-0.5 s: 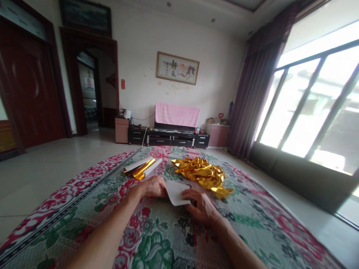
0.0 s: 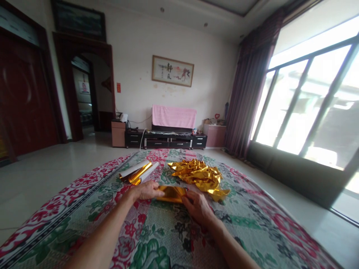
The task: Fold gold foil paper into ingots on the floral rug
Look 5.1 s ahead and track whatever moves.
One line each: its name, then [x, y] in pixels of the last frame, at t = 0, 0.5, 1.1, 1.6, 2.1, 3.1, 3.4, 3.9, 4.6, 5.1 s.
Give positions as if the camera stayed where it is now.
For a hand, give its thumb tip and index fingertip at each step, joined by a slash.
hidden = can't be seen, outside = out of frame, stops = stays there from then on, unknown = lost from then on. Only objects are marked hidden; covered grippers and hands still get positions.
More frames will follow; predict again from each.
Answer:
gold foil sheet with white backing: [172, 194] [173, 193] [173, 194] [173, 194] [176, 188] [178, 190] stops
left hand: [162, 195]/[157, 197] [166, 188]/[159, 194] [164, 192]/[164, 186] [164, 192]/[163, 188] [169, 185]/[168, 185] stops
right hand: [184, 197]/[188, 206] [185, 194]/[186, 198] [186, 196]/[184, 189] [186, 195]/[183, 191] [188, 189]/[189, 178] [190, 185]/[188, 187] [191, 184]/[189, 186] [191, 184]/[189, 186] [189, 184]/[190, 190] [189, 185]/[189, 189]

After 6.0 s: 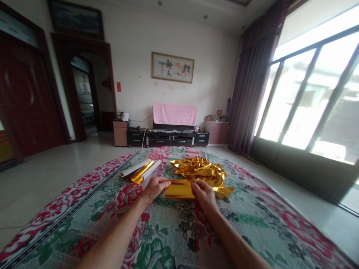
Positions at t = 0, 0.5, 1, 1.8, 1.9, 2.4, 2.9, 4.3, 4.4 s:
left hand: [171, 182]/[171, 186] [170, 183]/[170, 188] [167, 187]/[168, 190] [166, 188]/[165, 187] [166, 188]/[166, 185] [166, 188]/[166, 184] [166, 187]/[166, 184] [174, 199]/[170, 193] [171, 199]/[170, 195]
right hand: [192, 183]/[193, 188] [192, 185]/[191, 187] [191, 189]/[189, 192] [190, 190]/[188, 187] [189, 190]/[187, 191] [189, 190]/[187, 192] [189, 189]/[187, 192] [187, 199]/[186, 194] [189, 199]/[186, 193]

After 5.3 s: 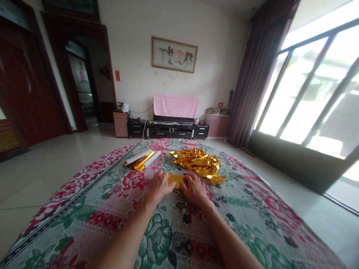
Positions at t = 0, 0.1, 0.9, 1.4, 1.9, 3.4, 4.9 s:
left hand: [173, 182]/[168, 179] [174, 184]/[169, 179] [163, 183]/[168, 178] [164, 182]/[168, 174] [168, 185]/[171, 184] [168, 179]/[173, 176] [165, 181]/[170, 182]
right hand: [182, 183]/[184, 180] [180, 184]/[184, 181] [186, 186]/[182, 177] [185, 185]/[182, 175] [182, 188]/[178, 187] [185, 179]/[183, 179] [186, 180]/[185, 180]

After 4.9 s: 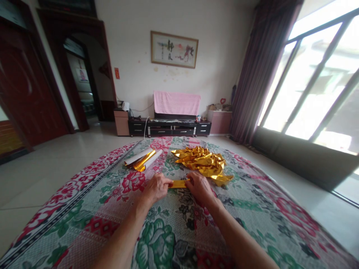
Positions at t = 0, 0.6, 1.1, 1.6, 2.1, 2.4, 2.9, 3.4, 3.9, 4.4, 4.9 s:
left hand: [167, 182]/[172, 183] [167, 182]/[172, 182] [167, 182]/[173, 183] [167, 182]/[172, 183] [167, 182]/[172, 183] [167, 182]/[172, 183] [166, 184]/[170, 182] [165, 183]/[167, 178] [165, 183]/[166, 181] stops

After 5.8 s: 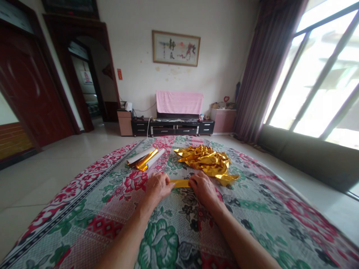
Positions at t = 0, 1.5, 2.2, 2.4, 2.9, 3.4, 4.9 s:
gold foil sheet with white backing: [180, 183] [178, 183] [182, 183] [181, 183] [182, 182] [182, 173] [180, 176]
left hand: [172, 183]/[168, 183] [175, 182]/[168, 182] [175, 182]/[169, 179] [175, 181]/[170, 178] [173, 179]/[175, 179] [175, 176]/[177, 178] [173, 181]/[174, 177]
right hand: [191, 179]/[191, 184] [187, 183]/[191, 183] [196, 181]/[191, 179] [194, 183]/[192, 181] [195, 178]/[190, 177] [192, 180]/[188, 176] [191, 181]/[189, 186]

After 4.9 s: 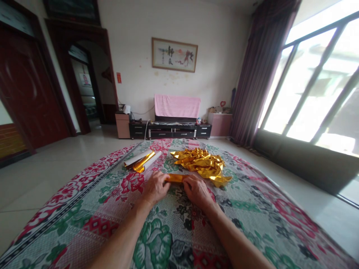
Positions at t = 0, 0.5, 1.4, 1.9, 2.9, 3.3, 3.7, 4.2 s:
gold foil sheet with white backing: [176, 178] [175, 178] [176, 172] [183, 184] [185, 186] stops
left hand: [168, 182]/[170, 178] [168, 174]/[163, 167] [174, 170]/[176, 168] [183, 173]/[186, 171] stops
right hand: [186, 182]/[184, 187] [182, 182]/[180, 187] [176, 184]/[174, 185] [185, 168]/[184, 169] [185, 171]/[185, 176] stops

